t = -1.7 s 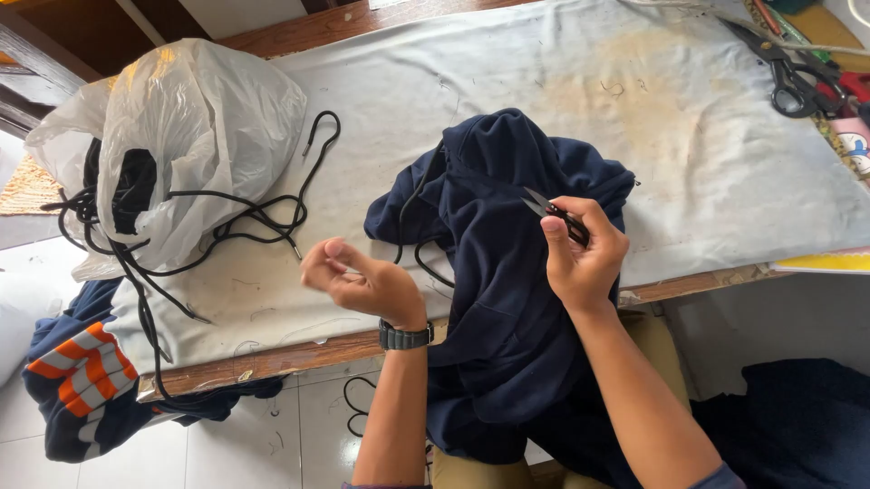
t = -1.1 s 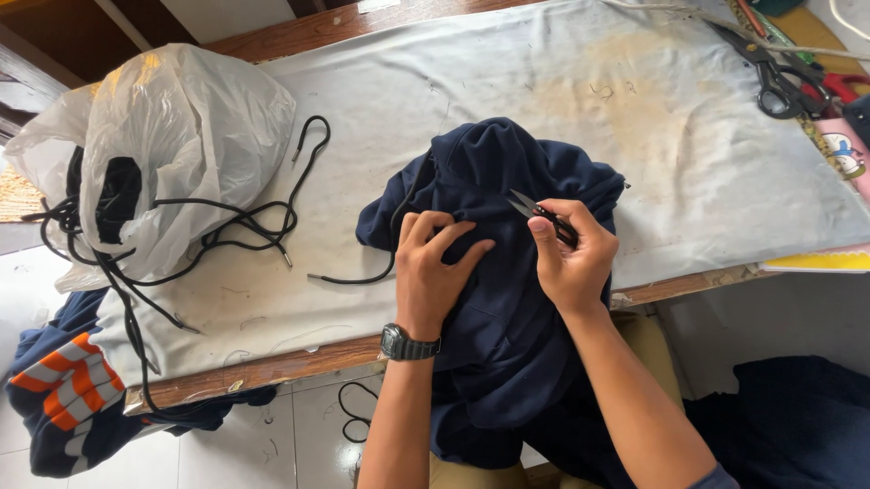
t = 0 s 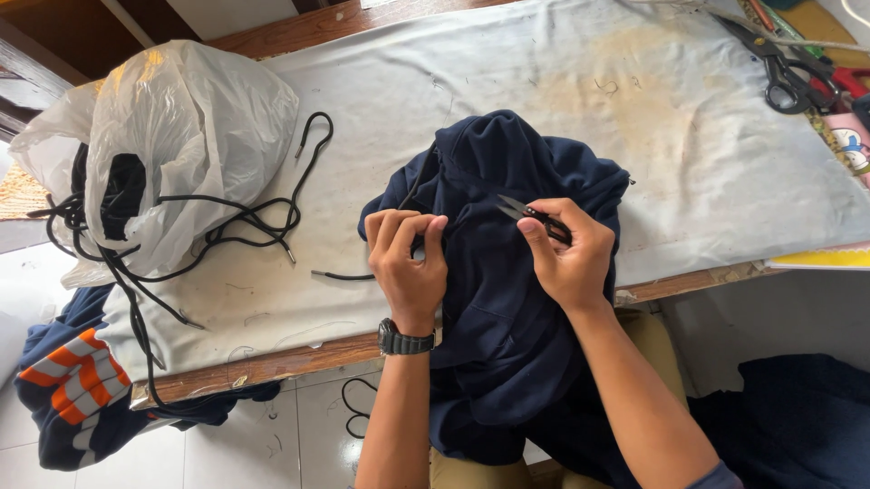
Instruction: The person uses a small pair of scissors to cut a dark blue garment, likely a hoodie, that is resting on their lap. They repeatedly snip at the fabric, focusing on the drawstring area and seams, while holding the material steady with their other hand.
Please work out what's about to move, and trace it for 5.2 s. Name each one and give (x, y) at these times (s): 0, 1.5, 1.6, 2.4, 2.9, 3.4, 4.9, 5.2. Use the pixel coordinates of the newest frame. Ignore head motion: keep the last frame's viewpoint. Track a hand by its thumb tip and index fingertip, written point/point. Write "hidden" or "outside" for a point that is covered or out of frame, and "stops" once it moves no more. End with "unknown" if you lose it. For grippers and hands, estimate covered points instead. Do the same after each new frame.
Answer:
small black thread snips: (533, 217) (511, 228) (508, 232) (498, 239) (499, 242) (503, 237) (530, 222) (503, 233)
left hand: (444, 213)/(439, 222) (454, 216)/(445, 226) (455, 216)/(445, 228) (461, 223)/(450, 238) (463, 225)/(452, 241) (450, 222)/(442, 240) (439, 214)/(432, 253) (498, 259)/(491, 257)
right hand: (523, 215)/(531, 213) (496, 228)/(510, 223) (493, 232)/(505, 225) (482, 244)/(488, 230) (484, 243)/(486, 236) (495, 236)/(497, 235) (510, 227)/(533, 226) (492, 230)/(506, 236)

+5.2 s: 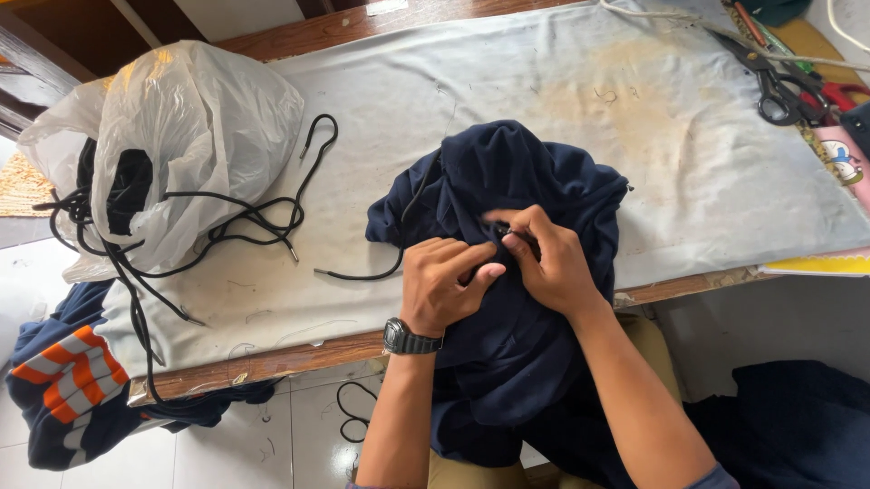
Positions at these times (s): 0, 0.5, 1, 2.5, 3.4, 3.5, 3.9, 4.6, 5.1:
dark blue hoodie: (508, 277) (502, 279) (511, 279) (560, 264) (574, 274) stops
small black thread snips: (506, 234) (503, 280) (500, 326) (609, 195) (604, 206) stops
left hand: (501, 259)/(494, 257) (459, 214)/(438, 214) (447, 220)/(438, 228) (460, 246)/(413, 229) (536, 277)/(538, 250) (541, 272)/(539, 258) (521, 255)/(521, 258) (528, 258)/(525, 261) (532, 254)/(525, 255)
right hand: (496, 231)/(509, 237) (535, 238)/(527, 223) (502, 330)/(492, 321) (594, 193)/(582, 201) (586, 203)/(577, 212) stops

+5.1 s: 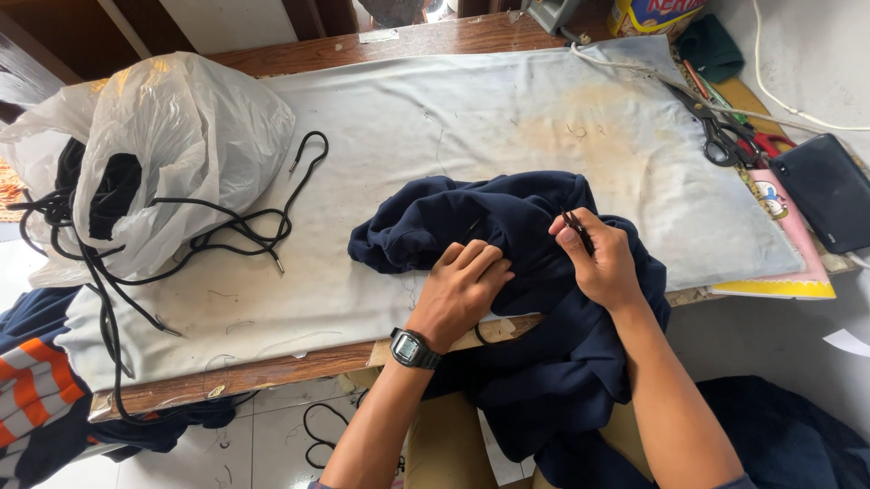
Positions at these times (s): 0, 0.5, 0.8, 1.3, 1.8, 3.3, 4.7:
dark blue hoodie: (549, 285) (552, 289) (552, 288) (550, 288) (551, 288) (544, 298) (530, 291)
small black thread snips: (578, 230) (579, 230) (580, 231) (582, 230) (582, 231) (547, 264) (570, 333)
left hand: (513, 267)/(506, 268) (503, 258)/(497, 268) (510, 274)/(505, 269) (495, 261)/(493, 269) (489, 256)/(488, 266) (479, 248)/(467, 248) (477, 238)/(461, 242)
right hand: (563, 227)/(553, 236) (562, 227)/(554, 236) (563, 227)/(555, 236) (565, 225)/(556, 237) (566, 227)/(555, 237) (519, 269)/(527, 250) (533, 314)/(537, 315)

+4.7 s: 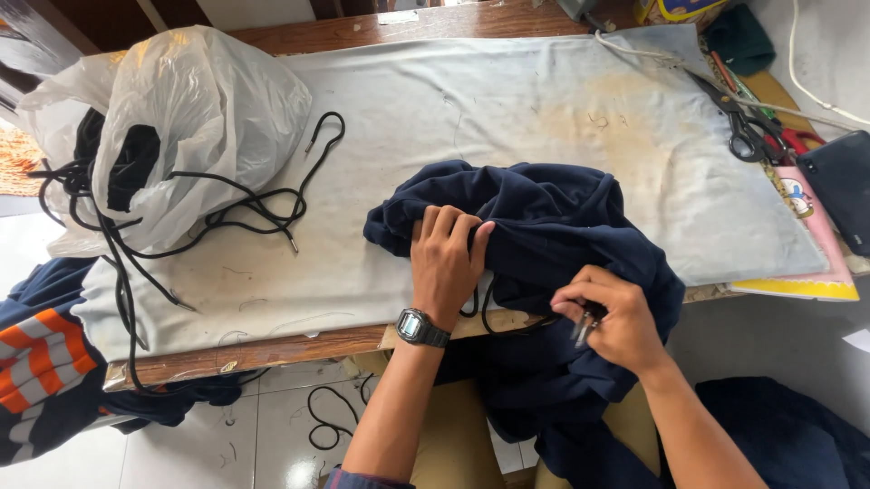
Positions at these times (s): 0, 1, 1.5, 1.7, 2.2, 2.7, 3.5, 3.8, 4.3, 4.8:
small black thread snips: (586, 323) (603, 281) (642, 245) (643, 244) (592, 230) (572, 280) (571, 285) (564, 284) stops
left hand: (495, 224)/(478, 228) (546, 285)/(541, 287) (540, 272)/(535, 274) (539, 269)/(535, 272) (521, 245)/(518, 251) stops
right hand: (549, 304)/(552, 304) (560, 269)/(579, 301) (640, 227)/(625, 248) (636, 223)/(620, 235) (607, 233)/(563, 211) (552, 289)/(559, 266) (558, 289)/(557, 272) (550, 291)/(550, 270) (548, 295)/(547, 272) (550, 292)/(546, 277)

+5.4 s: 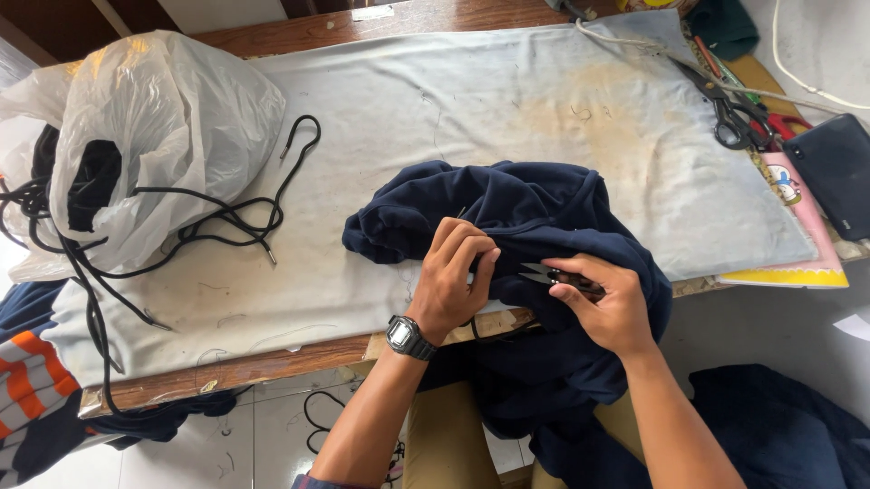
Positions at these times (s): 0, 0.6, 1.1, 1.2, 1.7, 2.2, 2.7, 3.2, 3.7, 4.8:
small black thread snips: (557, 277) (560, 282) (569, 270) (570, 271) (590, 271) (591, 273) (568, 279) (554, 292) (544, 294) (567, 291)
left hand: (496, 246)/(495, 252) (498, 247)/(497, 252) (406, 224)/(410, 229) (401, 223)/(409, 229) (368, 236)/(381, 239) (224, 423)/(253, 431) (437, 347)/(427, 324) (501, 302)/(493, 296) (489, 298)/(493, 305) (498, 302)/(502, 279)
right hand: (543, 283)/(545, 260) (521, 271)/(521, 263) (543, 258)/(542, 252) (545, 255)/(541, 254) (581, 263)/(565, 256) (584, 273)/(567, 259) (564, 290)/(545, 267) (534, 311)/(528, 278) (522, 317)/(523, 280) (544, 300)/(546, 291)

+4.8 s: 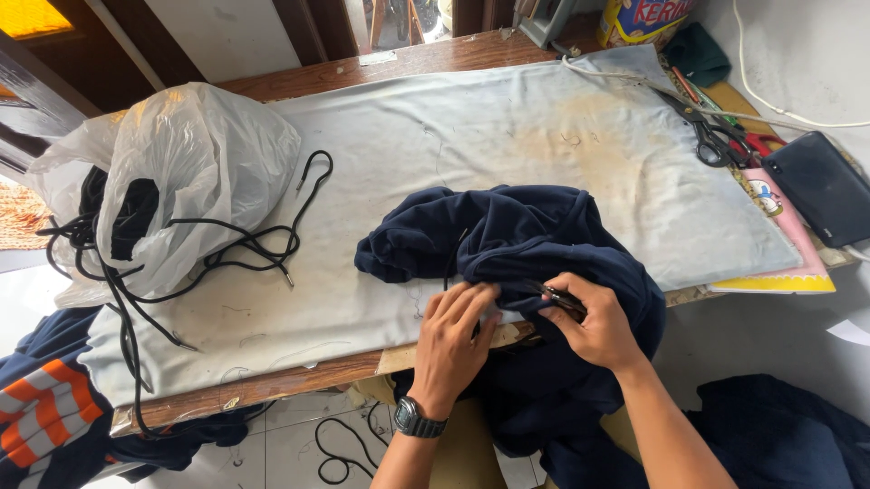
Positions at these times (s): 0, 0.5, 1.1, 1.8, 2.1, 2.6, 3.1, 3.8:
dark blue hoodie: (544, 291) (536, 307) (633, 248) (548, 263) (550, 261) (500, 302) (511, 298) (521, 287)
small black thread snips: (560, 299) (602, 307) outside (647, 352) (616, 355) (727, 235) (700, 209) (517, 209)
left hand: (496, 310)/(498, 289) (512, 321)/(502, 279) (282, 227)/(282, 179) (490, 283)/(471, 211) (451, 255)/(472, 243) (342, 253)/(356, 213) (456, 310)/(456, 273) (462, 220)/(468, 191)
right hand: (539, 309)/(541, 300) (599, 334)/(589, 343) outside (621, 348)/(638, 371) (586, 349)/(611, 370) (707, 229)/(722, 229) (684, 207)/(701, 230) (505, 213)/(487, 250)

